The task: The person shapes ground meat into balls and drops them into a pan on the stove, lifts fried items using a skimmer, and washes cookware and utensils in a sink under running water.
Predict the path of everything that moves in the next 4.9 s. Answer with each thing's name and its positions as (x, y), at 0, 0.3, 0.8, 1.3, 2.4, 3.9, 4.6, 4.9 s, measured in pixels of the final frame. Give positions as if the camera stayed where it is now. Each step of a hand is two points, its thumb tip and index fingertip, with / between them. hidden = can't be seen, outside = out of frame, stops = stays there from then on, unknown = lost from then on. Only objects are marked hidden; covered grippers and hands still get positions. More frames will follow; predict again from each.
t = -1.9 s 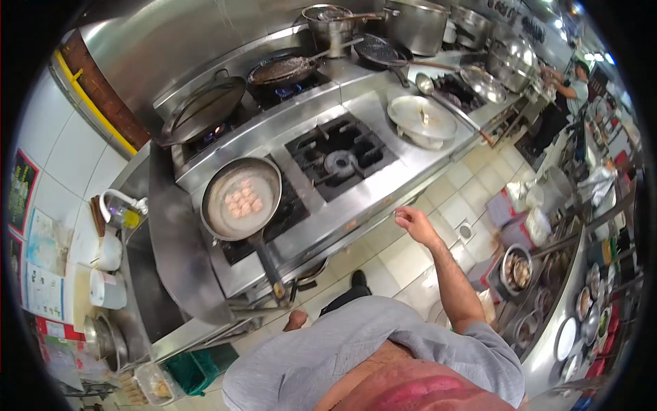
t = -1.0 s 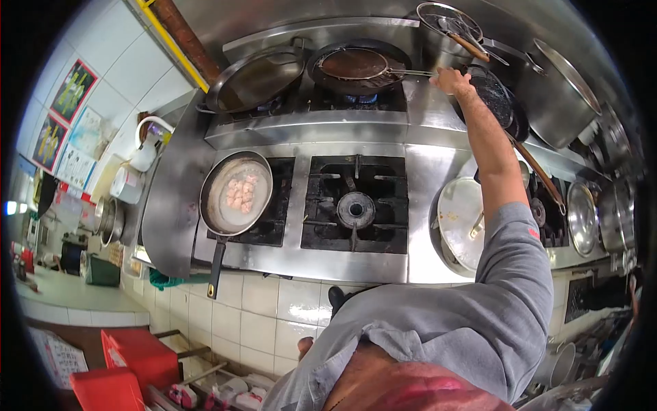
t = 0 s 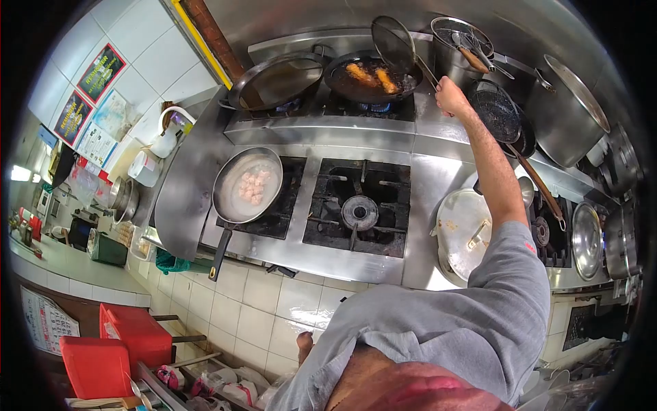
wire mesh skimmer: (393, 43) (393, 67) (373, 74) (381, 69) (383, 28) (381, 53) (378, 62) (357, 72)
golden fried rolls: (373, 77) (373, 77) (352, 77) (358, 69) (355, 25) (358, 57) (373, 73) (339, 95)
left hand: (312, 332)/(312, 332) (311, 333)/(311, 332) (311, 332)/(312, 332) (310, 332)/(311, 331) (308, 327)/(309, 325) (299, 331)/(301, 329) (324, 364)/(327, 364) (333, 384)/(335, 384)
right hand: (437, 92)/(437, 89) (422, 99)/(426, 102) (405, 105)/(410, 109) (394, 101)/(402, 104) (392, 79)/(405, 85) (391, 84)/(403, 88) (395, 110)/(405, 115) (379, 120)/(371, 122)

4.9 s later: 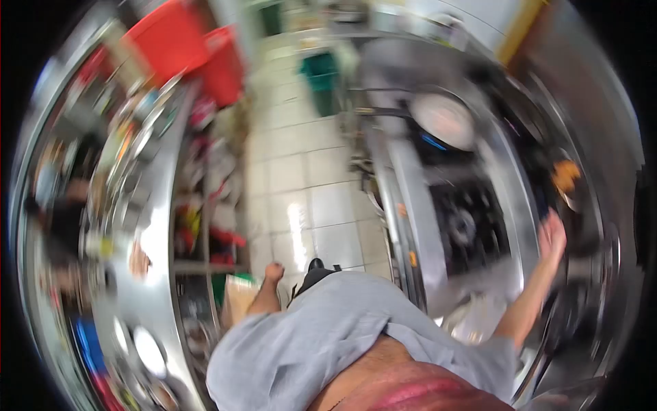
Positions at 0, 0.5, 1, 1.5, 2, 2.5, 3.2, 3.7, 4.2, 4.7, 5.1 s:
wire mesh skimmer: (568, 183) (281, 32) (85, 154) (77, 170) (76, 169) (77, 164) (229, 19) (566, 140) (585, 209) (564, 173) (565, 170)
golden fried rolls: (565, 176) (232, 48) (84, 159) (79, 174) (88, 187) (88, 187) hidden hidden hidden hidden hidden
left hand: (282, 267)/(282, 270) (245, 288)/(247, 289) (232, 313)/(235, 315) (255, 314)/(252, 312) (227, 305)/(226, 305) (225, 294)/(224, 294) (223, 271)/(224, 271) (266, 231)/(266, 231) (308, 209)/(309, 207) (316, 198)/(318, 197) (340, 171)/(342, 171)
right hand: (554, 213)/(550, 207) (343, 123)/(340, 115) (119, 162)/(120, 158) (99, 185)/(101, 178) (110, 172)/(108, 168) (105, 164)/(106, 161) (253, 94)/(262, 89) (523, 192)/(528, 192) (564, 245)/(563, 246) (557, 214)/(556, 221) (552, 219)/(552, 226)

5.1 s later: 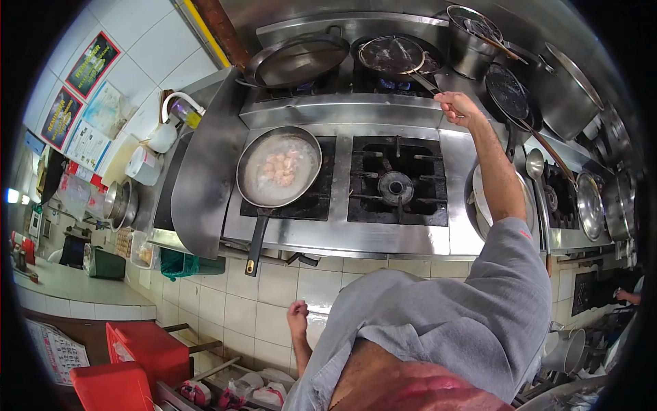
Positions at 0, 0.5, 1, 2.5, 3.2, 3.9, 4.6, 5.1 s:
wire mesh skimmer: (391, 54) (429, 36) (415, 59) (416, 49) (392, 55) (425, 48) (391, 56) (414, 36)
left hand: (305, 305)/(305, 303) outside outside outside outside (305, 302)/(307, 303) (306, 307)/(307, 308) (317, 323)/(317, 324)
right hand: (438, 97)/(445, 101) (469, 79)/(471, 73) (452, 84)/(460, 88) (433, 88)/(436, 93) (438, 97)/(442, 99) (464, 84)/(465, 86) (439, 89)/(440, 87) (436, 92)/(439, 87)

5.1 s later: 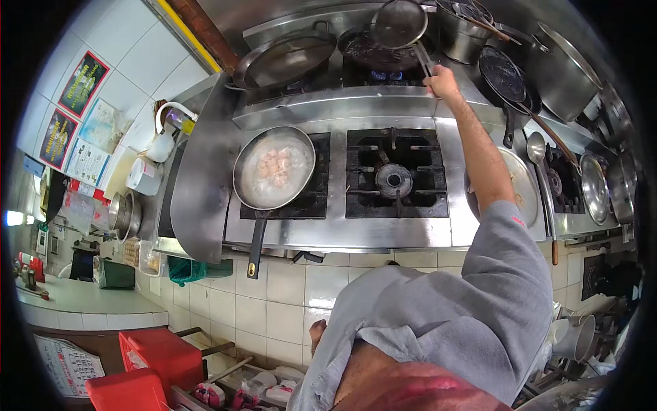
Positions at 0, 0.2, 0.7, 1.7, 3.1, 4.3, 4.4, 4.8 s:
wire mesh skimmer: (398, 24) (418, 23) (383, 42) (423, 38) hidden hidden hidden hidden
left hand: (323, 320)/(324, 321) (323, 323)/(323, 324) (322, 317)/(322, 317) (324, 309)/(322, 308) (280, 248)/(276, 253) (423, 320)/(421, 317) (439, 330)/(437, 326) (444, 353)/(444, 349)
right hand: (426, 80)/(429, 74) (441, 74)/(445, 68) (412, 77)/(420, 79) (461, 111)/(459, 104) (467, 207)/(475, 198) outside outside outside

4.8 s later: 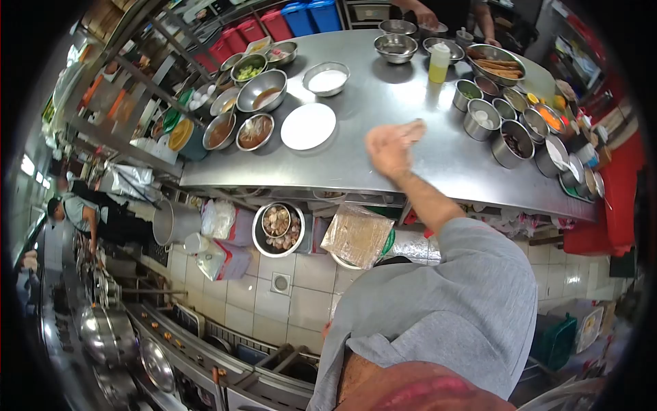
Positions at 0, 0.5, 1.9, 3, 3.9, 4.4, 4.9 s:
wide steel basin: (587, 385) (587, 385) (587, 385) (587, 385) (587, 385) (588, 380) (575, 393)
left hand: (330, 318)/(330, 318) (313, 309)/(313, 310) (483, 344)/(482, 345) (556, 320)/(555, 317) (607, 333)/(605, 332) unknown
right hand: (382, 142)/(394, 135) (391, 147)/(389, 134) (385, 282)/(371, 281) (495, 383)/(493, 383) (559, 365)/(553, 366) unknown

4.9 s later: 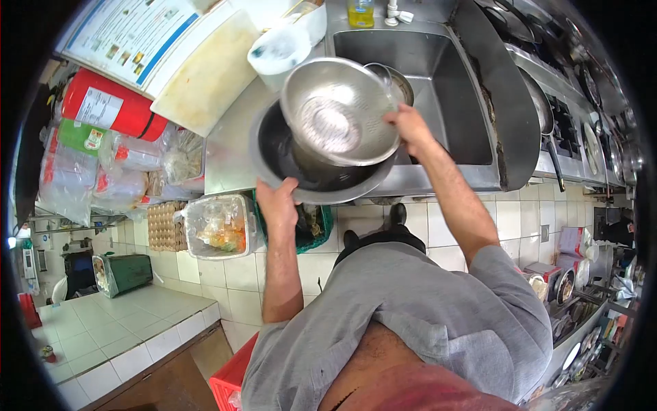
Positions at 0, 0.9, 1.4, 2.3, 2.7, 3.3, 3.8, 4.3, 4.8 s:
perforated steel colander: (340, 111) (428, 82) (406, 122) (412, 70) (404, 58) (414, 80) (436, 129) stops
wide steel basin: (318, 154) (385, 72) stops
small steel pot: (323, 166) (387, 73) (387, 73) hidden hidden hidden (386, 88) (415, 71) (442, 78)
soapy dark scouring sponge: (264, 51) (264, 51) (261, 49) (394, 90) (394, 85) (458, 107) (467, 118) (419, 74) hidden
left hand: (295, 180)/(278, 164) (394, 73)/(372, 57) (388, 105)/(387, 98) (390, 73)/(390, 73) (377, 59)/(372, 56) (392, 88)/(386, 79) (392, 106)/(391, 101) (406, 75)/(409, 78) (430, 81)/(427, 89)
right hand: (384, 118)/(381, 108) (445, 68)/(439, 60) (269, 44)/(266, 30) (403, 87)/(400, 73) (403, 86)/(398, 78) (469, 93)/(456, 90) (480, 106)/(466, 102) (424, 78)/(429, 59) (441, 91)/(423, 85)

